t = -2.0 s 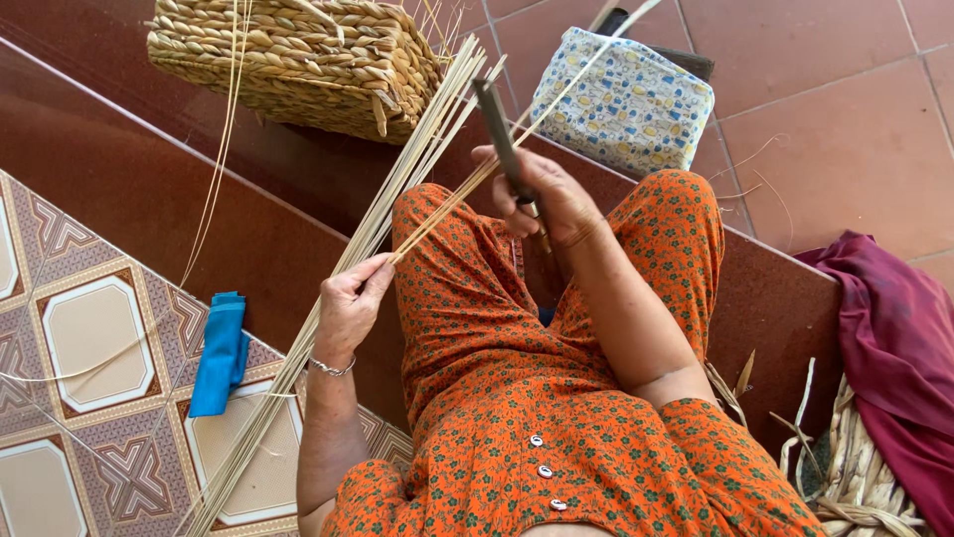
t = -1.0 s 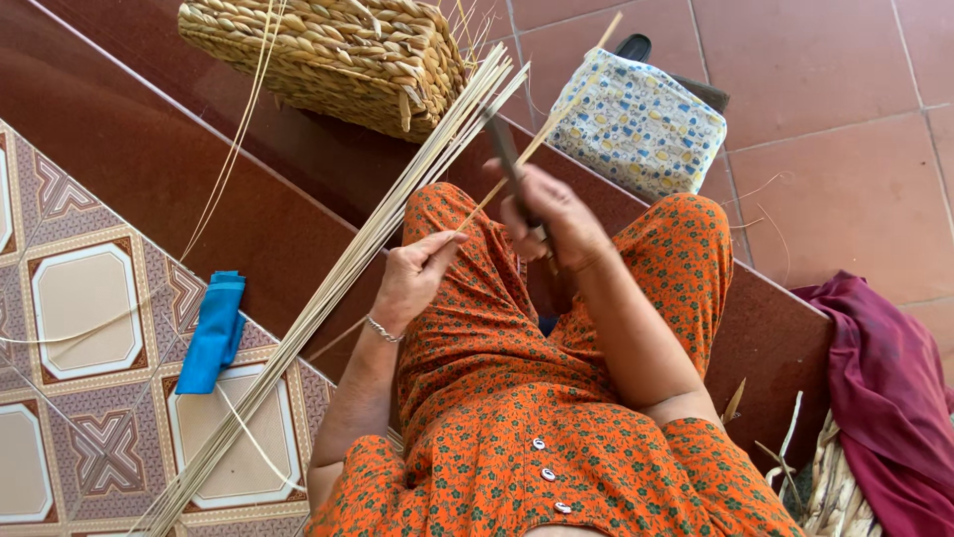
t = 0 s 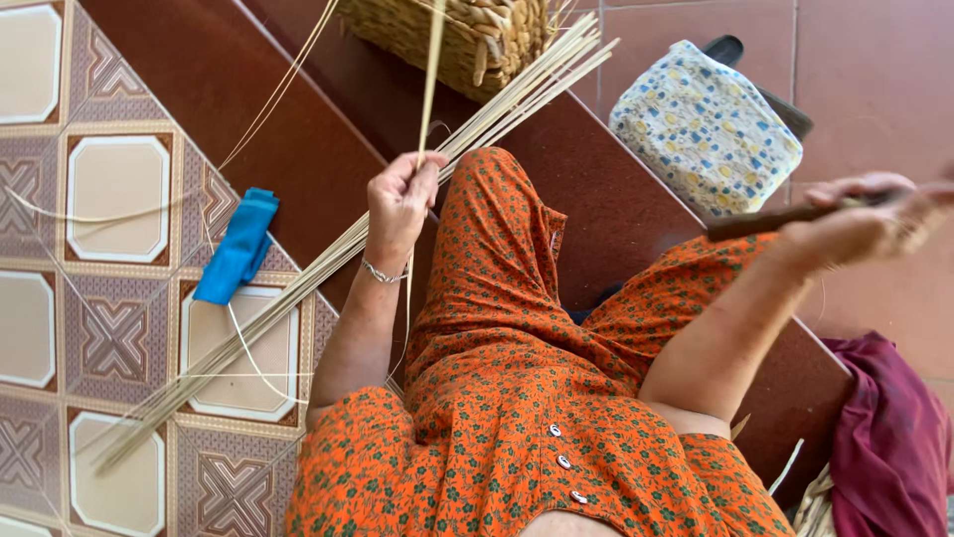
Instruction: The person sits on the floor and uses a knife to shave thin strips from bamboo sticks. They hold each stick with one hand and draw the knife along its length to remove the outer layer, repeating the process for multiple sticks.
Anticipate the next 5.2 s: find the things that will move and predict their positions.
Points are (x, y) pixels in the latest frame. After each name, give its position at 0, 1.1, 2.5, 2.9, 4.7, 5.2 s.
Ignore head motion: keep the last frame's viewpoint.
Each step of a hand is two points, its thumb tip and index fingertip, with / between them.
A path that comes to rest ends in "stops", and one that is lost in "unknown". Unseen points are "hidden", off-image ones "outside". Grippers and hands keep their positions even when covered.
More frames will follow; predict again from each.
knife with wooden handle: (835, 209) (739, 161) (741, 159) (598, 176) (730, 172) (726, 165)
thin bamboo strip: (419, 164) (493, 184) (491, 181) (522, 190) hidden (309, 102)
left hand: (434, 164)/(445, 161) (495, 192)/(505, 184) (502, 187)/(515, 188) (527, 199)/(540, 196) (203, 21)/(209, 32) outside
right hand: outside/(918, 197) (739, 131)/(723, 147) (712, 139)/(713, 117) (575, 159)/(571, 167) (712, 138)/(721, 128) (705, 135)/(714, 126)

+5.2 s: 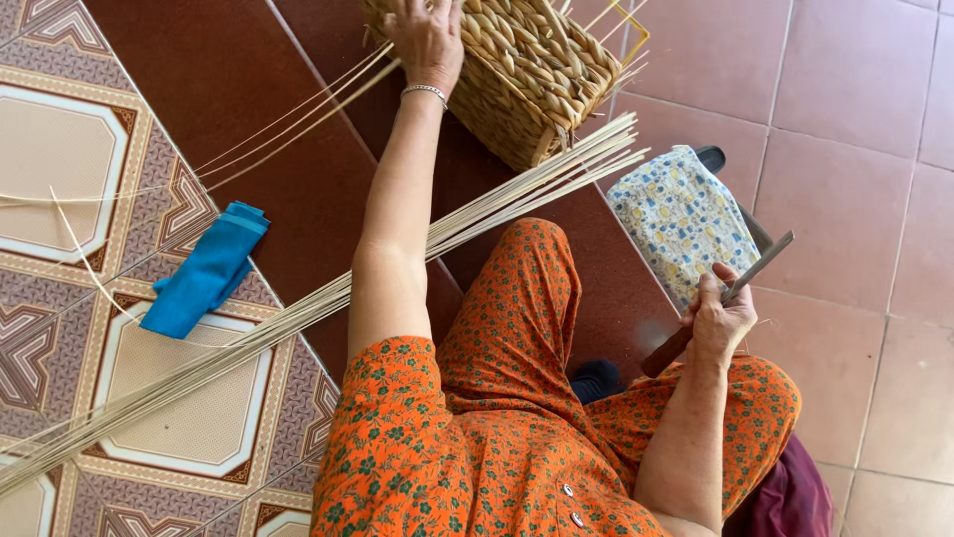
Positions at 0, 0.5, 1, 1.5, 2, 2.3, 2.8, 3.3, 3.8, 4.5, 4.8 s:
knife with wooden handle: (718, 303) (701, 290) (679, 294) (687, 303) (658, 307) (673, 305) (753, 312) (733, 330) (733, 368) (724, 393) (718, 392)
thin bamboo strip: (320, 119) (451, 127) (386, 161) (316, 191) (388, 123) stops
thin bamboo strip: hidden hidden hidden hidden hidden (448, 247) (511, 307) (491, 234) (515, 289) (554, 317) (556, 316)
left hand: outside (453, 194)/(402, 115) (364, 174)/(366, 177) (337, 185)/(334, 174) (473, 224)/(467, 226) (480, 218)/(480, 218) (524, 299)/(520, 299) (538, 241)/(538, 233) (690, 307)/(683, 297) (696, 337)/(692, 327) (693, 338)/(686, 329)
right hand: (707, 272)/(714, 264) (685, 266)/(695, 253) (662, 272)/(673, 260) (673, 279)/(683, 267) (664, 284)/(669, 260) (704, 281)/(689, 254) (812, 299)/(774, 264) (778, 326)/(737, 281) (784, 353)/(743, 296) (770, 381)/(704, 320) (763, 382)/(696, 324)

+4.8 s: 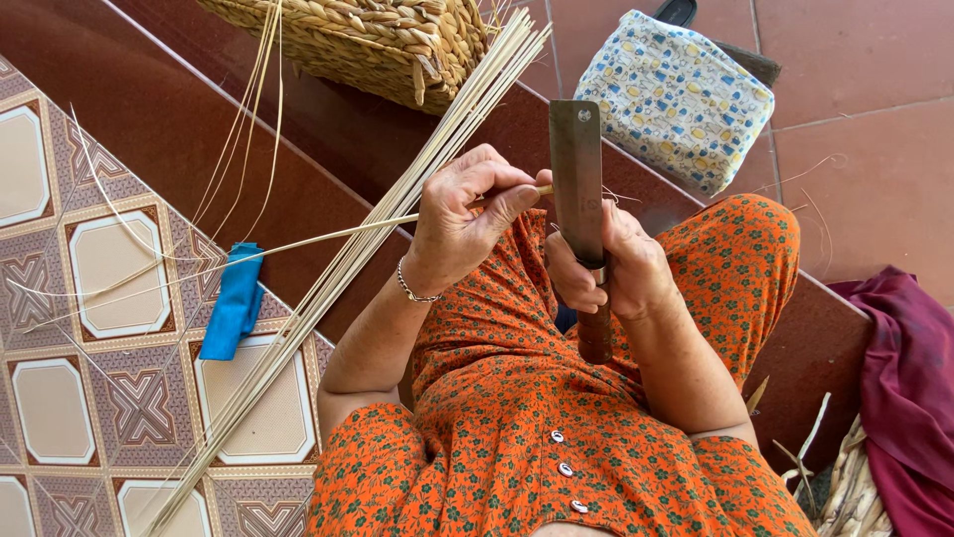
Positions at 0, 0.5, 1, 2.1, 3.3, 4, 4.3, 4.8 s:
knife with wooden handle: (584, 234) (575, 233) (578, 227) (596, 209) (599, 200) (549, 218) (622, 188) (553, 222)
thin bamboo strip: (365, 227) (366, 228) (369, 231) (379, 225) (411, 225) (447, 219) (471, 197) (510, 199)
left hand: (538, 190)/(529, 184) (537, 196)/(530, 190) (529, 198)/(526, 189) (508, 202)/(509, 196) (498, 200)/(495, 205) (522, 197)/(519, 201) (480, 195)/(470, 207) (521, 195)/(516, 203)
right hand: (615, 201)/(542, 175) (605, 211)/(540, 177) (605, 197)/(539, 173) (628, 170)/(543, 166) (636, 160)/(551, 159) (578, 177)/(509, 169) (672, 146)/(575, 130) (571, 183)/(504, 175)

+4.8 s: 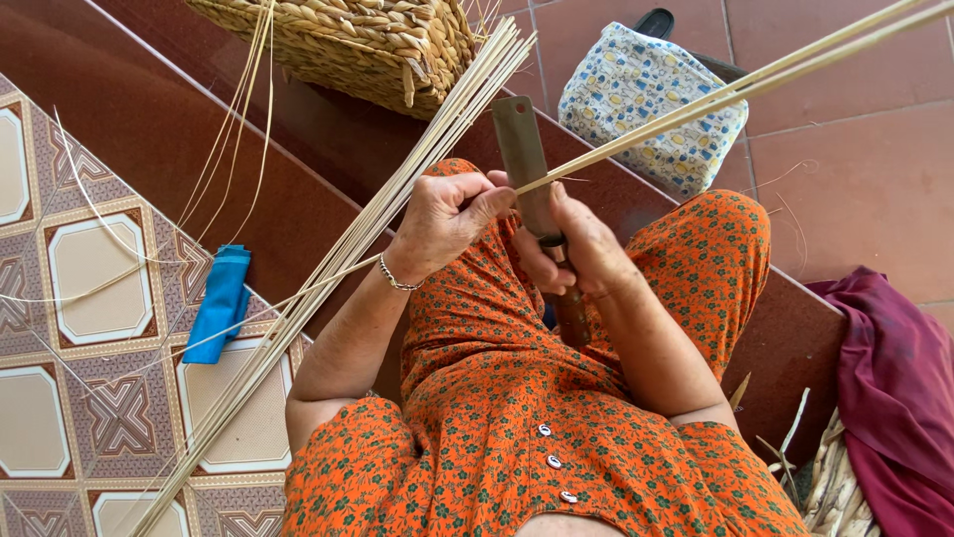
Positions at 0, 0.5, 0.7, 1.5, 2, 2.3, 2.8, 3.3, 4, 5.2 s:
knife with wooden handle: (541, 221) (587, 191) (557, 197) (557, 185) (594, 157) (653, 147) (591, 172) (576, 179) (584, 171) (555, 192)
thin bamboo strip: (499, 198) (485, 196) (530, 156) (535, 129) (506, 137) (506, 133) (541, 158) (577, 115) (552, 143) (484, 198)
left hand: (510, 194)/(505, 203) (483, 202)/(473, 200) (535, 168)/(519, 130) (561, 108)/(548, 112) (499, 149)/(509, 155) (503, 148)/(504, 147) (536, 169)/(536, 166) (620, 88)/(605, 74) (562, 117)/(553, 128) (467, 213)/(472, 210)
right hand: (558, 182)/(493, 176) (617, 150)/(544, 147) (577, 153)/(531, 160) (577, 143)/(543, 157) (637, 120)/(575, 111) (712, 115)/(651, 77) (620, 126)/(557, 126) (593, 133)/(561, 155) (598, 123)/(562, 145) (583, 147)/(520, 154)

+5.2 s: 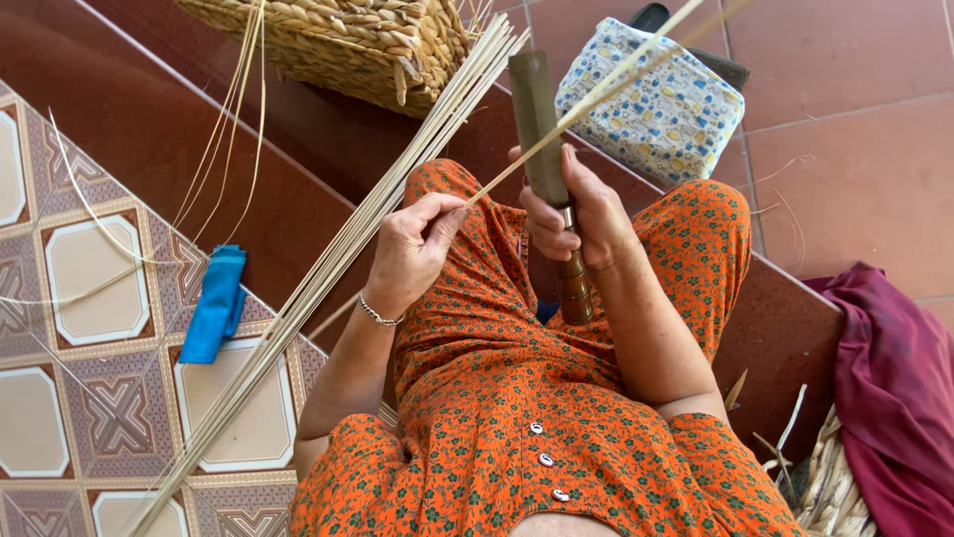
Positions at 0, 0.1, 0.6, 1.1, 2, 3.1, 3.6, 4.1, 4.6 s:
knife with wooden handle: (550, 188) (546, 194) (541, 203) (514, 221) (526, 209) (515, 215) (527, 207) (547, 191) (541, 199)
thin bamboo strip: (480, 195) (471, 201) (476, 205) (488, 201) (483, 198) (488, 187) (484, 188) (474, 192) (495, 173)
left hand: (463, 211)/(468, 207) (456, 214)/(458, 213) (467, 212)/(468, 212) (485, 205)/(483, 207) (476, 203)/(473, 212) (481, 189)/(479, 204) (481, 196)/(480, 209) (467, 201)/(464, 223) (491, 169)/(478, 160)
right hand: (577, 142)/(515, 151) (567, 151)/(499, 166) (564, 163)/(495, 187) (531, 187)/(490, 195) (537, 169)/(479, 183) (521, 178)/(480, 191) (534, 165)/(487, 180) (559, 146)/(508, 148) (547, 155)/(516, 164)

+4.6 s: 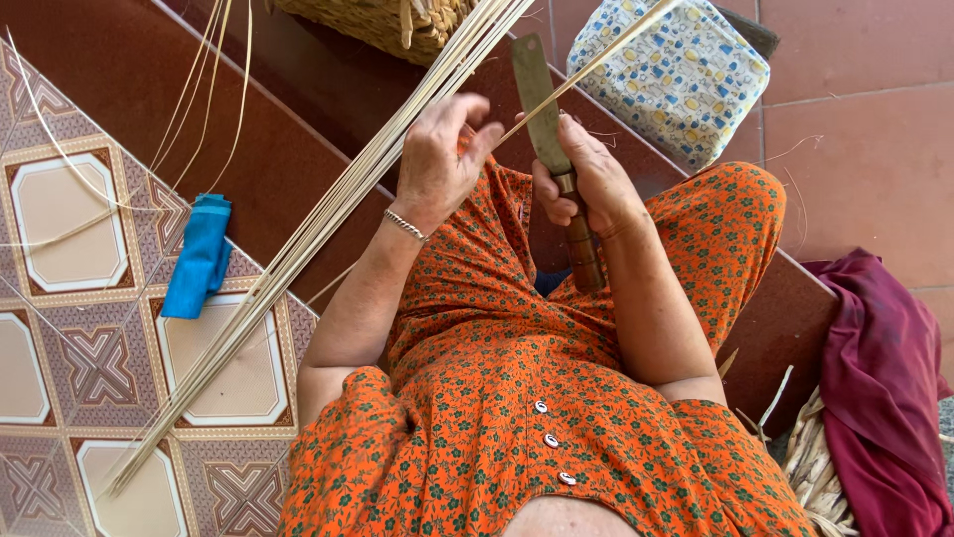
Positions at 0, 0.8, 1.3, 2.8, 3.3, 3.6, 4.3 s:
knife with wooden handle: (558, 164) (573, 152) (594, 148) (532, 166) (534, 167) (542, 156) (570, 135)
thin bamboo strip: (510, 131) (533, 114) (492, 124) (527, 118) (537, 114) (517, 123) (533, 113)
left hand: (506, 126)/(492, 115) (561, 49)/(557, 67) (336, 52)/(356, 72) (558, 37)/(553, 43) (538, 80)/(534, 90) (470, 78)/(478, 90) (474, 25)/(501, 32)
right hand: (570, 116)/(533, 123) (586, 105)/(558, 119) (611, 101)/(577, 107) (533, 128)/(512, 139) (535, 126)/(521, 146) (551, 116)/(526, 125) (589, 97)/(544, 98)

